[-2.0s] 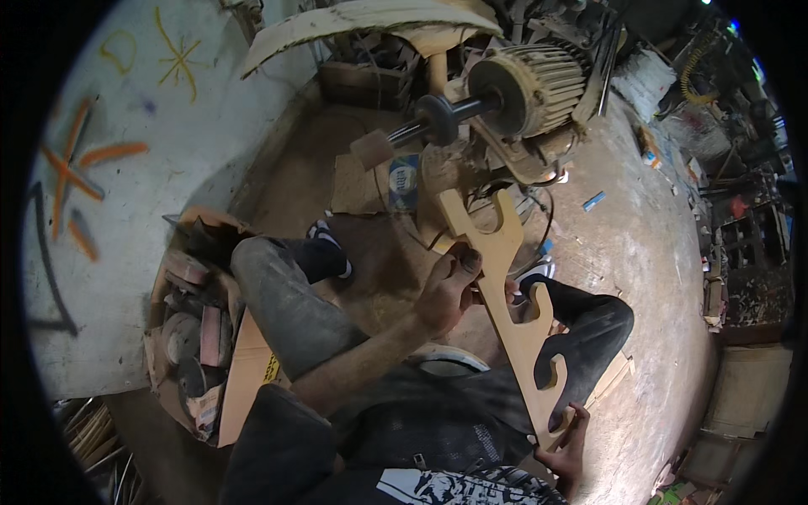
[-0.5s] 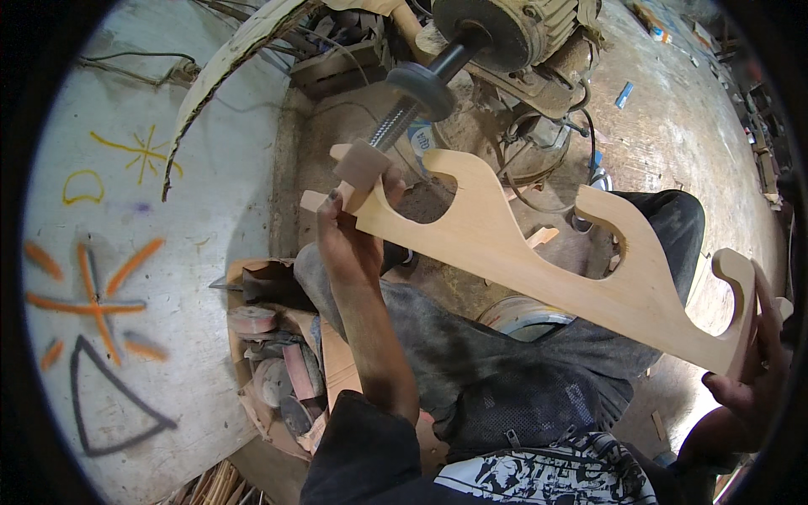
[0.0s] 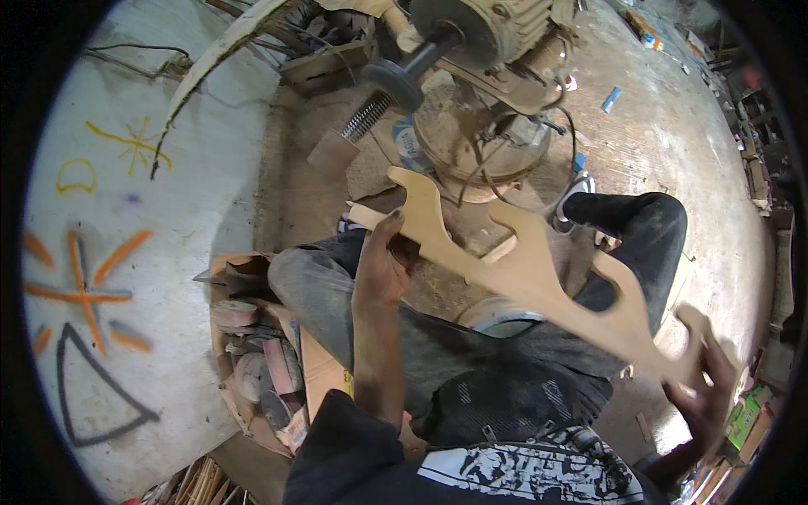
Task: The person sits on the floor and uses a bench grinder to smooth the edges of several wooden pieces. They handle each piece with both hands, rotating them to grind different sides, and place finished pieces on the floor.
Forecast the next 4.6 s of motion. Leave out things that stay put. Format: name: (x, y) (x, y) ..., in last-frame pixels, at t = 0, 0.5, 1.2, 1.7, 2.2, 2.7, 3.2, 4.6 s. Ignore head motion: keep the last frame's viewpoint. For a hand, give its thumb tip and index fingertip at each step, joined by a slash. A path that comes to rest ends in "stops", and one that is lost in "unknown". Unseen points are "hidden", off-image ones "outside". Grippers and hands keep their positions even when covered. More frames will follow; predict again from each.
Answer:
long wooden rack piece with curved hooks: (530, 280) (574, 303) (559, 288) (508, 254) (487, 186) (456, 164) (499, 250) (498, 308)
left hand: (387, 215)/(410, 198) (419, 185)/(437, 185) (403, 194)/(398, 176) (357, 160)/(358, 147) (344, 148)/(342, 141) (344, 145)/(343, 140) (351, 150)/(358, 137) (316, 190)/(333, 176)
right hand: (669, 382)/(703, 327) (690, 429)/(716, 371) unknown

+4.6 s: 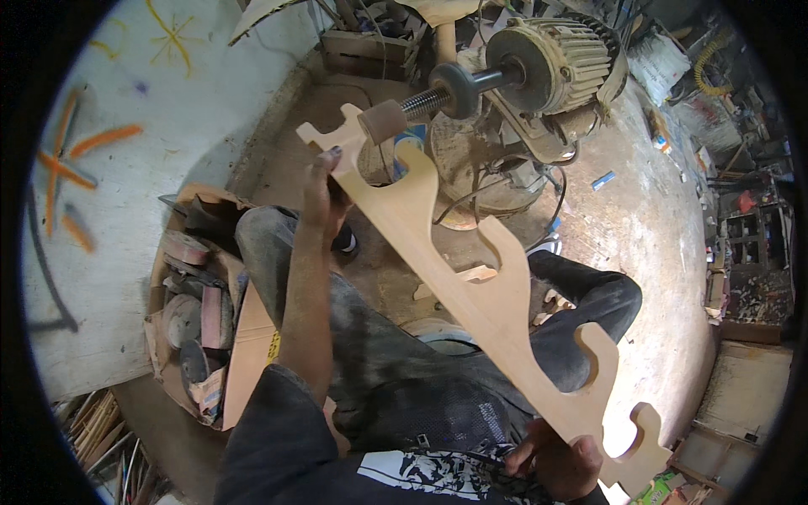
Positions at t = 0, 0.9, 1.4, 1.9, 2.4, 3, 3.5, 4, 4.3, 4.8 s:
long wooden rack piece with curved hooks: (477, 309) (475, 217) (433, 281) (416, 242) (378, 239) (380, 227) (394, 172) (365, 212) (352, 194) (349, 186)
left hand: (333, 151)/(349, 146) (303, 131)/(313, 133) (309, 148)/(323, 145) (353, 149)/(363, 152) (317, 131)/(335, 132) (300, 126)/(323, 122) (290, 127)/(306, 124) (314, 129)/(335, 124) (333, 137)/(343, 131) (308, 134)/(324, 126)
right hand: (589, 436)/(530, 421) (637, 287)/(575, 288) (568, 413)/(537, 377) (550, 387)/(514, 329) (537, 451)/(512, 424) (624, 401)/(593, 362) (614, 280)/(632, 228) (509, 361)/(477, 358) (448, 302)/(427, 309) (478, 265)/(449, 286)

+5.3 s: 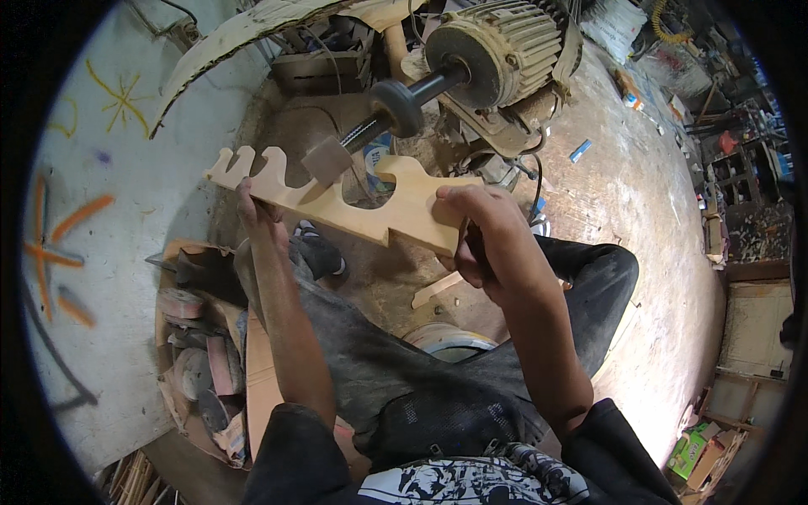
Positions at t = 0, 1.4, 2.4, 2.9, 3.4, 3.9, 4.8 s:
long wooden rack piece with curved hooks: (309, 207) (448, 249) (466, 311) (521, 293) (492, 281) (494, 283) (546, 277)
left hand: (245, 180)/(256, 172) (280, 227)/(288, 212) (260, 290)/(295, 257) (306, 229)/(345, 205) (287, 200)/(324, 174) (276, 203)/(315, 170) (351, 193)/(373, 166)
right hand: (451, 195)/(440, 229) (678, 294)/(646, 244) (571, 345)/(570, 294) (678, 432)/(703, 393) (617, 413)/(657, 359) (558, 385)/(645, 362) (676, 405)/(682, 360)

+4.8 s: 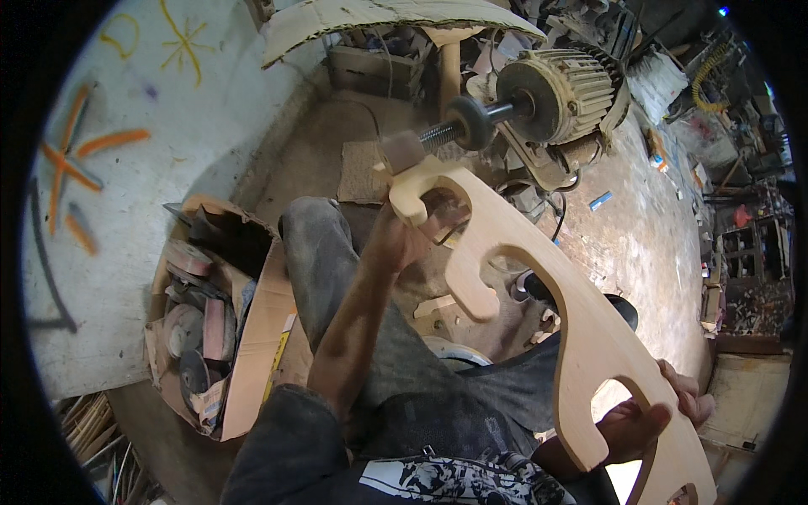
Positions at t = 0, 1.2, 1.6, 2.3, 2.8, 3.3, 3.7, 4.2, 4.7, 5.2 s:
long wooden rack piece with curved hooks: (574, 290) (584, 273) (575, 273) (593, 289) (575, 251) (595, 285) (547, 263) (499, 257) (475, 280) (505, 288)
left hand: (405, 187)/(428, 169) (419, 170)/(443, 155) (405, 168)/(434, 155) (421, 202)/(447, 172) (400, 173)/(425, 154) (432, 206)/(453, 192) (416, 226)/(432, 215) (349, 153)/(367, 152) (347, 172)/(353, 164) (353, 162)/(386, 155)
right hand: (673, 406)/(676, 378) (667, 341)/(673, 338) (662, 356)/(658, 333) (682, 371)/(672, 350) (651, 283)/(654, 279) (670, 362)/(671, 347) (606, 345)/(629, 328) (506, 277)/(525, 263) (551, 440)/(580, 354) (630, 441)/(634, 403)

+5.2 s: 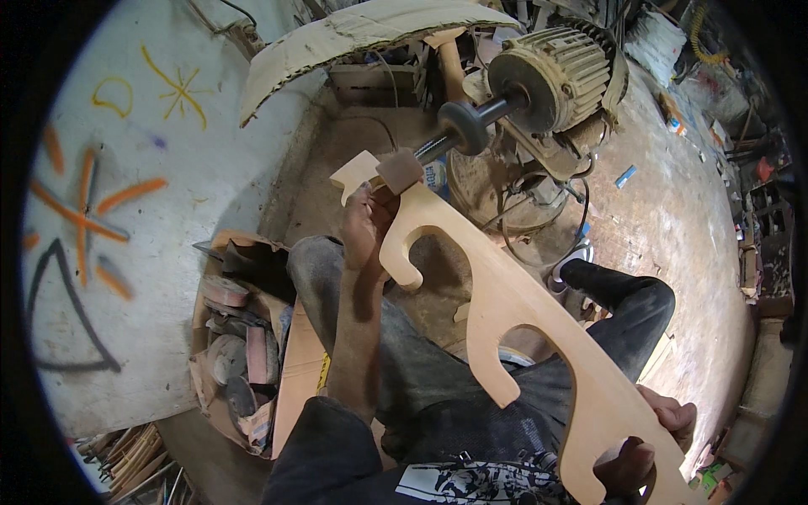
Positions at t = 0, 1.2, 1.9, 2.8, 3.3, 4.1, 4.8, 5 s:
long wooden rack piece with curved hooks: (518, 297) (447, 213) (516, 285) (608, 335) (683, 423) (615, 349) (443, 385) (440, 335)
left hand: (360, 187)/(390, 175) (357, 154)/(357, 141) (352, 173)/(375, 163) (554, 299)/(554, 281) (661, 385)/(665, 375) (520, 357)/(535, 356) (276, 344)/(279, 305) (309, 300)/(314, 282)
right hand: (654, 446)/(662, 402) (507, 270)/(535, 251) (605, 417)/(634, 391) (656, 367)/(643, 368) (713, 452)/(722, 457) (753, 347)/(715, 282) (448, 362)/(452, 360) (563, 358)/(563, 352)

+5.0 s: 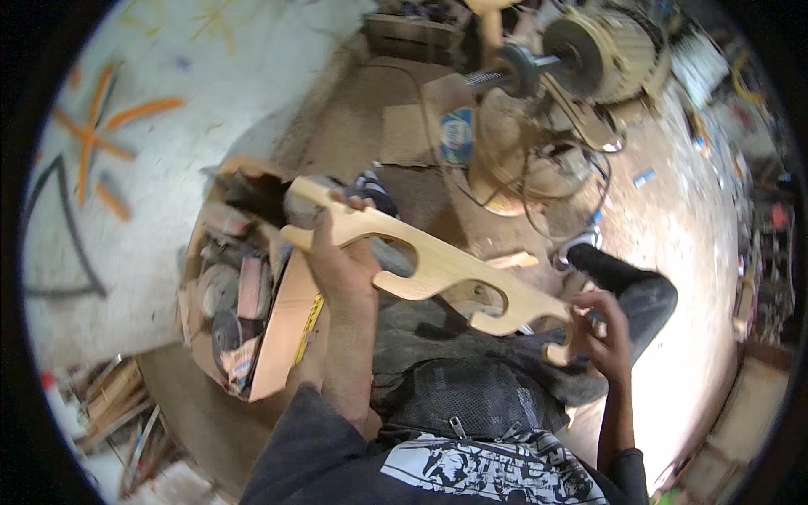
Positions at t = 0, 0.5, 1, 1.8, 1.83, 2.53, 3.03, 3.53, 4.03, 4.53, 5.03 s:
long wooden rack piece with curved hooks: (461, 268) (591, 304) (583, 288) (582, 231) (576, 226) (492, 147) (561, 246) (641, 302) (636, 241) (609, 196) (637, 227)
left hand: (324, 212)/(332, 195) (481, 214)/(481, 194) (391, 178)/(453, 141) (358, 135)/(405, 114) (357, 131)/(401, 112) (352, 107)/(389, 95) (362, 119)/(416, 96) (452, 162)/(498, 147) (455, 130)/(475, 124) (430, 112)/(446, 106) (466, 127)/(480, 120)
right hand: (578, 319)/(579, 313) (631, 369)/(637, 345) (676, 487)/(681, 443) (663, 402)/(704, 327) (654, 380)/(697, 304) (486, 131)/(518, 132) (597, 390)/(653, 329) (690, 455)/(693, 406) (705, 422)/(709, 380) (711, 368)/(705, 326) (703, 381)/(709, 332)

